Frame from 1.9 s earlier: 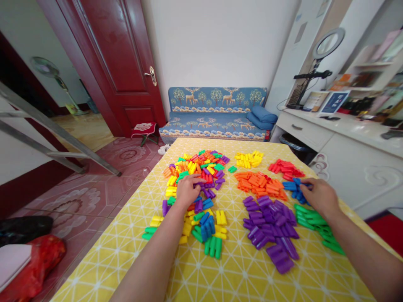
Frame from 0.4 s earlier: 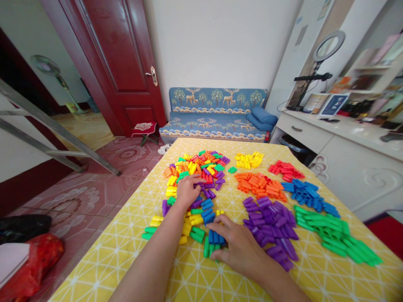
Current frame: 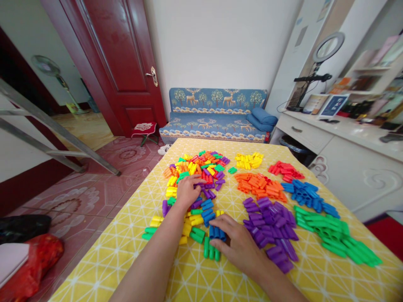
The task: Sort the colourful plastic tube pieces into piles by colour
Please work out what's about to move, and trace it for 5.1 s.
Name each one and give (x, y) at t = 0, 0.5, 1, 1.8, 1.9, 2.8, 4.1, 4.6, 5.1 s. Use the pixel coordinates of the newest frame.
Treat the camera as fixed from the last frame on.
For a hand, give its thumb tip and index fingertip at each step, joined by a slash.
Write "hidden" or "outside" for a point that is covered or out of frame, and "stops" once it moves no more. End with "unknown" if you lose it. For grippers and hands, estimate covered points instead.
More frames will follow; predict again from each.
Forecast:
blue plastic tube piece: (217, 232) (288, 186) (315, 193) hidden hidden hidden hidden hidden hidden
purple plastic tube piece: (208, 193) (208, 193) (208, 193) (208, 193) (208, 193) (217, 195) (256, 208) hidden hidden
left hand: (197, 187)/(205, 182) (197, 187)/(205, 182) (197, 187)/(205, 181) (198, 187)/(205, 182) (202, 188)/(206, 184) (215, 196)/(213, 196) (206, 192)/(209, 189) (201, 199)/(208, 192) (200, 199)/(204, 194)
right hand: (214, 242)/(208, 225) (280, 187)/(281, 181) (309, 193)/(312, 192) (213, 214)/(215, 197) (212, 216)/(215, 197) (217, 209)/(223, 193) (261, 212)/(248, 203) (252, 205)/(250, 209) (248, 205)/(243, 206)

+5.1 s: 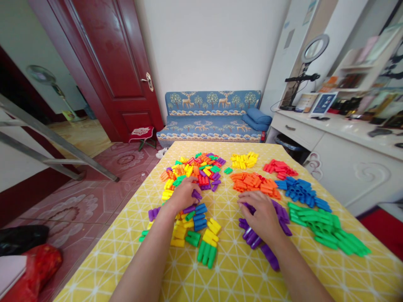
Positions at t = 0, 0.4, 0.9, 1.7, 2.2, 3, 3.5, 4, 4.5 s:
purple plastic tube piece: (196, 195) (199, 190) (229, 199) (279, 192) (277, 205) hidden hidden hidden hidden
purple plastic tube piece: hidden hidden hidden hidden hidden (206, 181) (233, 202) (263, 199) (262, 204)
left hand: (196, 201)/(201, 195) (202, 192)/(203, 189) (226, 197)/(222, 196) (198, 188)/(200, 187) (195, 193)/(201, 184) (208, 186)/(207, 183) (236, 207)/(231, 208) (208, 195)/(210, 193) (191, 218)/(196, 206)
right hand: (242, 204)/(238, 205) (232, 207)/(229, 198) (226, 208)/(229, 194) (272, 192)/(276, 188) (270, 199)/(276, 204) (249, 199)/(249, 189) (234, 210)/(232, 195) (257, 200)/(257, 190) (254, 203)/(256, 199)

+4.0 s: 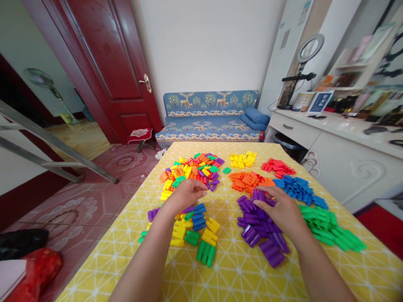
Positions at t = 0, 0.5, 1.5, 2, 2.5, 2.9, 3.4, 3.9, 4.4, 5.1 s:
purple plastic tube piece: hidden hidden hidden hidden (204, 185) (204, 191) (206, 186) (218, 196) (230, 198) (223, 205)
red plastic tube piece: hidden hidden hidden hidden (202, 189) (199, 192) (199, 189) (225, 196) (225, 203) (211, 207)
left hand: (207, 195)/(209, 193) (190, 218)/(195, 206) (196, 190)/(201, 179) (200, 195)/(201, 192) (199, 194)/(207, 186) (197, 196)/(206, 183) (204, 196)/(203, 189) (218, 213)/(213, 205) (224, 207)/(221, 199) (205, 207)/(217, 197)
right hand: (255, 199)/(255, 189) (252, 201)/(254, 198) (244, 200)/(241, 200) (240, 202)/(237, 203) (225, 215)/(219, 214) (217, 222)/(210, 220) (217, 218)/(212, 205) (225, 204)/(226, 189) (229, 204)/(227, 193) (224, 205)/(221, 202)

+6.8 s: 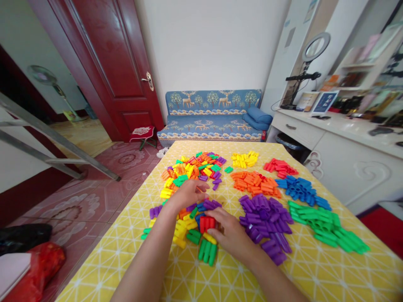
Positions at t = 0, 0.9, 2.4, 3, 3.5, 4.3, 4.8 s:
purple plastic tube piece: (212, 205) (220, 204) (243, 210) hidden hidden hidden hidden
red plastic tube piece: (207, 224) (208, 224) (208, 224) (208, 225) (209, 219) (214, 215) (215, 211)
red plastic tube piece: (203, 197) (203, 197) (203, 197) (203, 197) (206, 198) (206, 192) (220, 197)
left hand: (206, 195)/(209, 189) (216, 195)/(214, 199) (199, 188)/(200, 188) (202, 191)/(204, 191) (204, 201)/(209, 198) (206, 197)/(208, 190) (218, 192)/(219, 198)
right hand: (212, 231)/(203, 217) (220, 209)/(217, 199) (237, 205)/(234, 202) (212, 228)/(206, 218) (210, 223)/(205, 217) (220, 215)/(214, 207) (221, 210)/(222, 195)

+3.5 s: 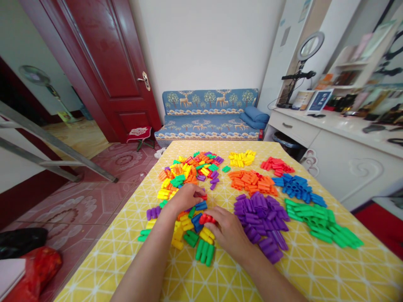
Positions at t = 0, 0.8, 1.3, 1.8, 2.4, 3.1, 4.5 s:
red plastic tube piece: (206, 219) (212, 215) (213, 211) stops
red plastic tube piece: (203, 197) (204, 192) (217, 196) (232, 199) (267, 179) (271, 168) hidden
left hand: (201, 201)/(207, 197) (203, 197)/(205, 190) (215, 191)/(216, 197) (210, 187)/(211, 185) (203, 192)/(207, 191) stops
right hand: (207, 223)/(203, 217) (217, 215)/(211, 207) (219, 210)/(219, 195) (230, 202)/(230, 194) (264, 181)/(269, 175) (271, 167)/(273, 166) (294, 168)/(292, 169)

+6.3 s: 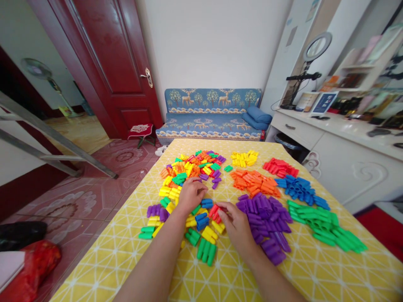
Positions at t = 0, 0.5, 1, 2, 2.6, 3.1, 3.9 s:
red plastic tube piece: (215, 214) (214, 217) (215, 215) (244, 186) (271, 162) hidden hidden
left hand: (205, 191)/(209, 191) (205, 190)/(208, 190) (205, 190)/(209, 191) (205, 191)/(209, 191) (205, 190)/(209, 190) (205, 190)/(208, 191) (201, 169)/(203, 167)
right hand: (221, 210)/(216, 206) (213, 222)/(207, 209) (214, 220)/(208, 208) (242, 193)/(241, 180) (272, 163)/(268, 160) (256, 163)/(254, 157) (217, 213)/(216, 196)

